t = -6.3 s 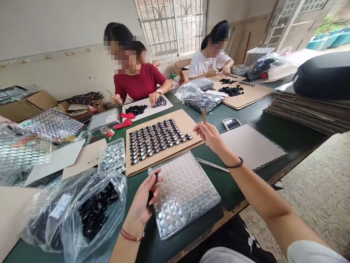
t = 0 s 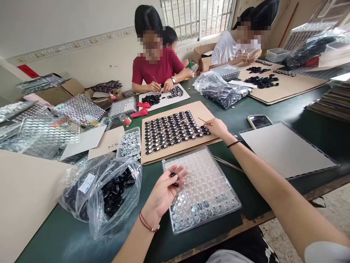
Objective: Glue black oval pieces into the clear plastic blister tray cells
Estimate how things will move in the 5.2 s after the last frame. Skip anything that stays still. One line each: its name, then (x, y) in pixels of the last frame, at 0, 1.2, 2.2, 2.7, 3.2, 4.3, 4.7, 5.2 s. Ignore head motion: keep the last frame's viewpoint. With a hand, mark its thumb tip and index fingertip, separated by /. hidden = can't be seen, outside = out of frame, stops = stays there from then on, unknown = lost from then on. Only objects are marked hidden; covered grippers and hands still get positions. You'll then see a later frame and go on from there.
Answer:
wooden applicator stick with yellow tip: (205, 122) (241, 192) (207, 159) (209, 160) (211, 161) (206, 183) (205, 184) (198, 160)
black oval piece: hidden hidden hidden (161, 172) (171, 178) (183, 182) (182, 182) (179, 181)
left hand: (178, 176)/(177, 167) (182, 172)/(186, 178) (173, 170)/(176, 172) (165, 167)/(169, 161) (182, 177)/(184, 175) (190, 186)/(190, 177) (189, 185)/(189, 177) (188, 181)/(187, 178)
right hand: (207, 125)/(206, 127) (231, 192)/(232, 200) (195, 162)/(195, 167) unknown

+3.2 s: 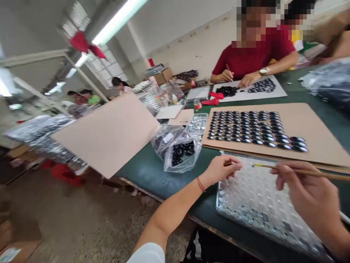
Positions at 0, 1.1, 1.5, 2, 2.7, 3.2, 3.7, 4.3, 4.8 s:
wooden applicator stick with yellow tip: (304, 172) (282, 187) (278, 189) (276, 162) (253, 165) (304, 113) (306, 124) outside (323, 226)
black oval piece: (229, 163) (241, 173) (240, 173) (237, 170) (239, 167) (293, 122) (298, 131) (301, 129) (301, 129)
black oval piece: hidden hidden hidden hidden hidden hidden (228, 159) (235, 160) (237, 160)
left hand: (245, 167)/(245, 168) (251, 180)/(251, 174) (250, 179)/(251, 174) (250, 176)/(246, 173) (249, 170)/(243, 166) (226, 159)/(226, 150) (232, 165)/(231, 153) (237, 164)/(238, 156) (238, 159)/(239, 159)
right hand: (279, 167)/(277, 171) (260, 180)/(258, 183) (257, 180)/(256, 183) (274, 153)/(271, 165) (247, 170)/(247, 171) (292, 126)/(288, 124) (297, 127)/(299, 131) (349, 198)/(316, 202) (305, 216)/(303, 225)

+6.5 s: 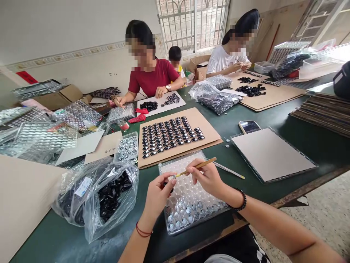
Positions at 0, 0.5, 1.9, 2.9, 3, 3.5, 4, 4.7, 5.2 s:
wooden applicator stick with yellow tip: (196, 167) (203, 162) (197, 182) (196, 119) (194, 119) (199, 120) (169, 200) (197, 169) (207, 163)
black oval piece: (167, 183) (120, 150) (179, 179) (194, 126) (194, 126) (196, 128) stops
left hand: (176, 179)/(175, 175) (130, 144)/(130, 143) (185, 180)/(185, 175) (183, 180)/(184, 176) (182, 180)/(185, 178) (169, 170)/(171, 167) (160, 167)/(160, 162) (177, 174)/(176, 184) (177, 174)/(174, 170)
right hand: (190, 168)/(189, 173) (194, 163)/(193, 167) (187, 183)/(188, 185) (195, 127)/(194, 127) (197, 125)/(195, 125) (195, 122)/(193, 128) (163, 208)/(167, 215) (187, 172)/(187, 177) (197, 165)/(194, 169)

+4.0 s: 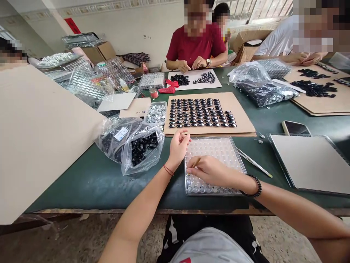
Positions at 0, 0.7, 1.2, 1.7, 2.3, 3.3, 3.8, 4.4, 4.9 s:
wooden applicator stick with yellow tip: (195, 164) (229, 147) (247, 143) (250, 142) (250, 146) (255, 139) (253, 143) (250, 145) (235, 154)
black oval piece: hidden hidden hidden hidden hidden (193, 138) (201, 146) (204, 147) (205, 151)
left hand: (189, 135)/(188, 131) (205, 146)/(202, 155) (207, 145)/(202, 142) (154, 144)/(155, 140) (150, 139)/(149, 139) (193, 135)/(202, 140) (209, 146)/(209, 141) (211, 147)/(209, 149) (213, 153)/(211, 148)
right hand: (189, 168)/(191, 175) (219, 147)/(215, 151) (235, 142)/(229, 145) (237, 141)/(231, 144) (236, 146)/(230, 149) (243, 137)/(238, 141) (239, 141)/(234, 144) (235, 144)/(231, 146) (222, 151)/(220, 154)

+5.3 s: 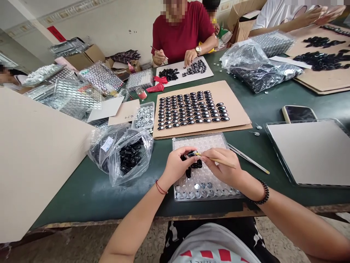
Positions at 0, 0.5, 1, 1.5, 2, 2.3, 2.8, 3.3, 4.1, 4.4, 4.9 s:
wooden applicator stick with yellow tip: (215, 160) (211, 164) (205, 143) (206, 104) (218, 91) (226, 80) (195, 161) (203, 162) (210, 158) (221, 151) (240, 142)
black oval piece: (191, 153) (192, 154) (194, 151) (203, 110) (216, 100) (217, 103) stops
right hand: (204, 158)/(202, 161) (202, 161)/(201, 163) (197, 154)/(195, 147) (204, 113)/(203, 114) (216, 96)/(216, 97) (220, 86)/(216, 93) (186, 164)/(188, 172) (193, 166)/(188, 169) (204, 158)/(199, 158) (209, 151)/(206, 152) (229, 143)/(222, 144)

